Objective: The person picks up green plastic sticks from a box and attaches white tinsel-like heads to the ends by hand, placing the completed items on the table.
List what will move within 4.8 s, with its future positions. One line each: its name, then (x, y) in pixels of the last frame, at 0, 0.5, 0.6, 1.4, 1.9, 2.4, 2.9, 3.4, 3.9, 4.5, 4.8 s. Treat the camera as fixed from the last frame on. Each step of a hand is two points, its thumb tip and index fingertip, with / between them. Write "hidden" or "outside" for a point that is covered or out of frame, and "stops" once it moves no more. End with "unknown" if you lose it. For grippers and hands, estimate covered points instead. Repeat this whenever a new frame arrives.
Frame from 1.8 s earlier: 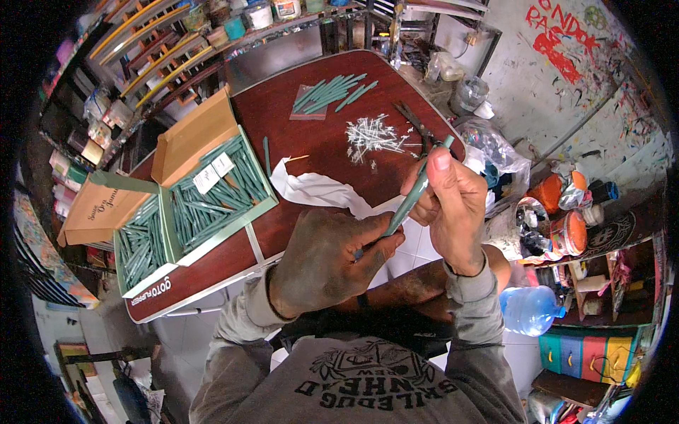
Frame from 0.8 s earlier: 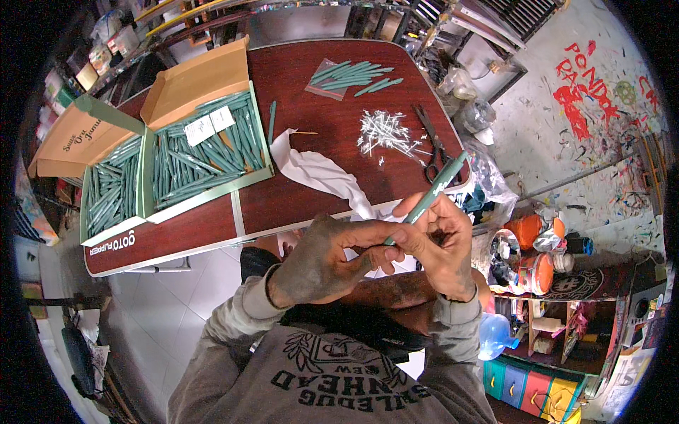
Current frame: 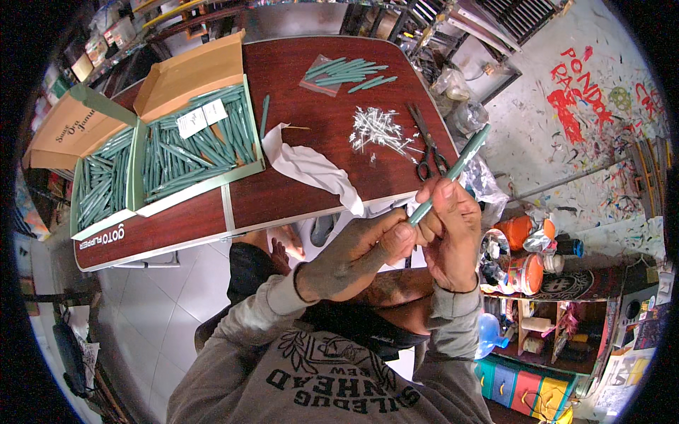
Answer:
green pen with white print: (448, 178) (423, 209) (413, 209) (374, 160) (357, 141) (352, 165) (368, 177) (367, 182) (369, 181) (367, 187) (363, 186)
clear transfer film strip: (448, 178) (423, 209) (413, 209) (374, 160) (357, 141) (352, 165) (358, 171) (363, 176) (369, 181) stops
left hand: (407, 229)/(408, 252) (375, 251)/(370, 272) (367, 246)/(365, 268) (368, 165)/(381, 182) (352, 144)/(367, 151) (354, 172)/(363, 184) (358, 184)/(366, 195) (357, 187)/(359, 195) (365, 187)/(361, 198) (362, 190)/(359, 206) (357, 185)/(357, 206)
right hand: (445, 188)/(422, 199) (456, 179)/(436, 183) (441, 182)/(422, 190) (415, 176)/(410, 165) (374, 190)/(387, 178) (383, 182)/(391, 167) (376, 179)/(385, 163) (377, 176)/(385, 168) (383, 177)/(389, 168) (382, 177)/(389, 172) (377, 177)/(387, 168)

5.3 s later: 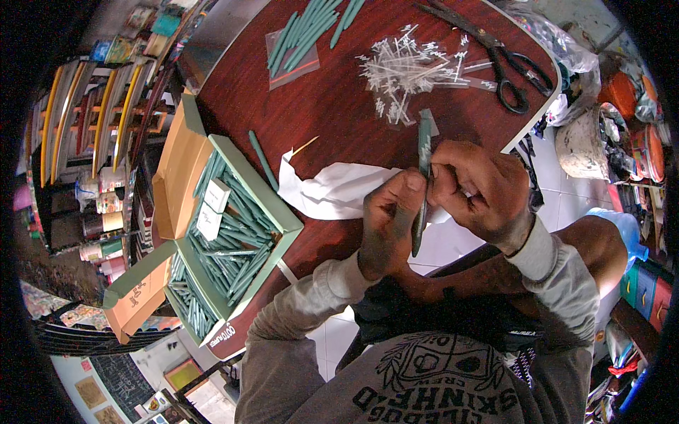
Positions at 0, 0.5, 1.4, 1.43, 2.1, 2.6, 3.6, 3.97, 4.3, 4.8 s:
green pen with white print: (422, 182) (405, 166) (394, 165) (394, 165) (383, 163) (377, 158) (352, 129) (272, 125) (209, 190) hidden
clear transfer film strip: (426, 184) (413, 192) (399, 203) (399, 203) (387, 219) (379, 240) hidden hidden hidden hidden
left hand: (410, 177)/(430, 198) (390, 165)/(415, 181) (380, 150)/(409, 162) (379, 150)/(409, 162) (367, 144)/(397, 154) (360, 140)/(394, 146) (329, 124)/(373, 106) (247, 134)/(271, 86) (198, 202)/(209, 162) (191, 257)/(187, 243)
right hand: (439, 168)/(440, 154) (424, 198)/(420, 179) (409, 216)/(405, 197) (408, 218)/(404, 198) (396, 245)/(392, 225) (394, 270)/(391, 263) (410, 326)/(411, 313) (415, 328)/(411, 314) (445, 343)/(452, 329) unknown

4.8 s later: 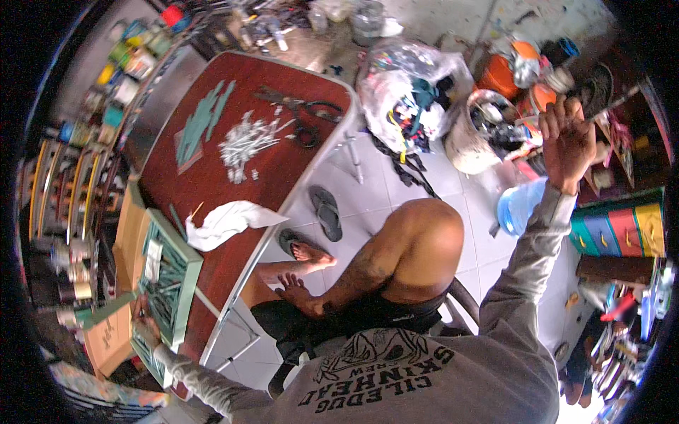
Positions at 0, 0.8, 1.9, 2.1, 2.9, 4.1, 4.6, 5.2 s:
white cloth strip: (231, 222) (231, 222) (318, 182) (267, 217) (261, 199) (260, 188) (262, 213) (264, 208)
clear sticker strip with white lettering: hidden hidden hidden hidden hidden hidden (206, 174) (200, 154)
left hand: (141, 311)/(137, 300) (169, 327)/(160, 312) (220, 226)/(209, 214) (190, 244)/(187, 226) (227, 184)/(220, 180) (197, 184)/(209, 179) (211, 192)/(214, 195) (207, 193)/(212, 188)
right hand: (571, 112)/(565, 112) (510, 98)/(513, 101) (211, 182)/(217, 182) (185, 194)/(199, 219) (245, 138)/(240, 131) (247, 134)/(248, 129) (202, 171)/(200, 167) (199, 157)/(201, 154)

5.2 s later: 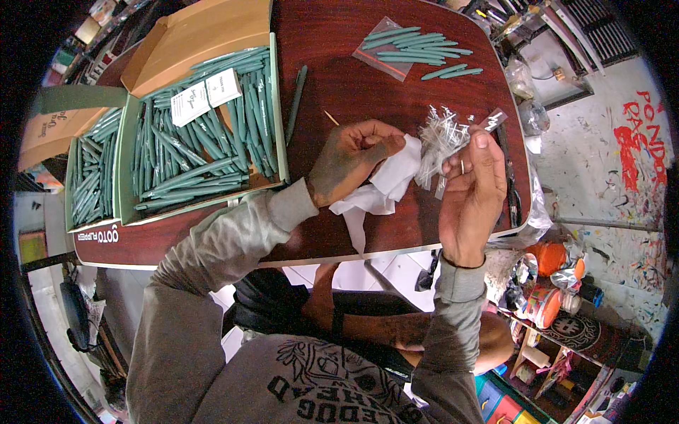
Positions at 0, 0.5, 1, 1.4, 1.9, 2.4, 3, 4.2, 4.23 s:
white cloth strip: (380, 189) (380, 193) (381, 183) (382, 184) (380, 196) (379, 195) (393, 185) (397, 190) (393, 186)
clear sticker strip with white lettering: (475, 136) (425, 153) (414, 99) (424, 109) (406, 115) (407, 112) (411, 118) (434, 124) (435, 112)
left hand: (400, 144)/(403, 142) (405, 163)/(410, 156) (396, 136)/(403, 132) (400, 144)/(404, 137) (405, 152)/(409, 150) (401, 143)/(409, 144) (406, 144)/(413, 133) (417, 160)/(416, 83) (416, 147)/(412, 64)
right hand: (477, 141)/(468, 132) (444, 142)/(440, 139) (417, 161)/(411, 148) (406, 157)/(403, 151) (412, 159)/(414, 166) (411, 163)/(414, 169) (443, 151)/(438, 153) (462, 145)/(448, 136) (444, 145)/(431, 133)

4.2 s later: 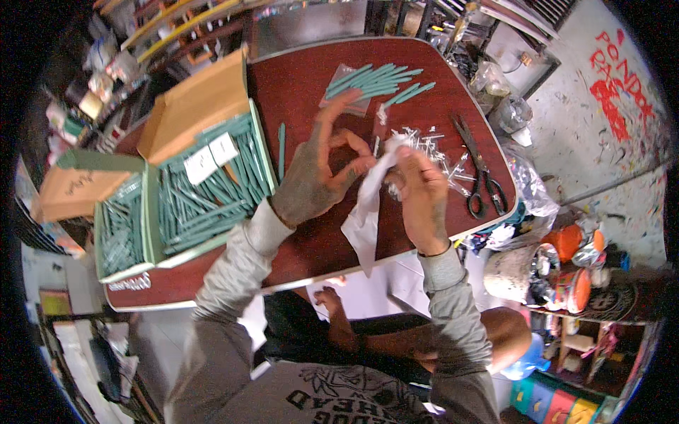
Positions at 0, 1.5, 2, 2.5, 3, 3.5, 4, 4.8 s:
white cloth strip: (368, 204) (391, 231) stops
clear sticker strip with white lettering: (379, 132) (443, 193) (458, 187) (450, 187) (459, 187) (449, 192) (461, 205) (447, 199)
left hand: (372, 165)/(351, 101) (453, 164)/(459, 144) (449, 170)/(455, 150) (440, 185)/(446, 168) (443, 184)/(446, 168) (438, 183)/(438, 170) (444, 202)/(461, 184) (433, 190)/(440, 175)
right hand: (401, 158)/(391, 151) (482, 198)/(476, 172) (482, 199)/(476, 176) (472, 195)/(467, 176) (479, 196)/(471, 177) (468, 200)/(461, 181) (452, 209)/(469, 200) (457, 210)/(461, 189)

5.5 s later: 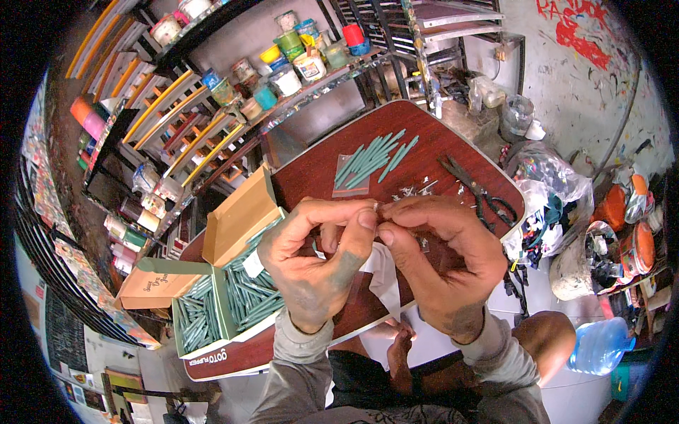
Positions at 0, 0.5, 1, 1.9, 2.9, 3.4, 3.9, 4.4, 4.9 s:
clear sticker strip with white lettering: (367, 244) (365, 255) (378, 245) (380, 268) (387, 274) (381, 271) (385, 265) (173, 303) (213, 281)
left hand: (366, 215)/(360, 209) (363, 211)/(354, 208) (370, 225)/(365, 216) (371, 234)/(369, 225) (389, 240)/(390, 225) (384, 224)/(384, 215) (378, 221)/(379, 215) (127, 273)/(139, 246) (191, 223)/(197, 211)
right hand: (391, 232)/(403, 213) (392, 228)/(400, 209) (394, 230)/(400, 213) (393, 237)/(409, 225) (395, 239)/(422, 243) (399, 232)/(423, 216) (397, 231)/(414, 212) (371, 240)/(370, 233) (343, 244)/(352, 235)

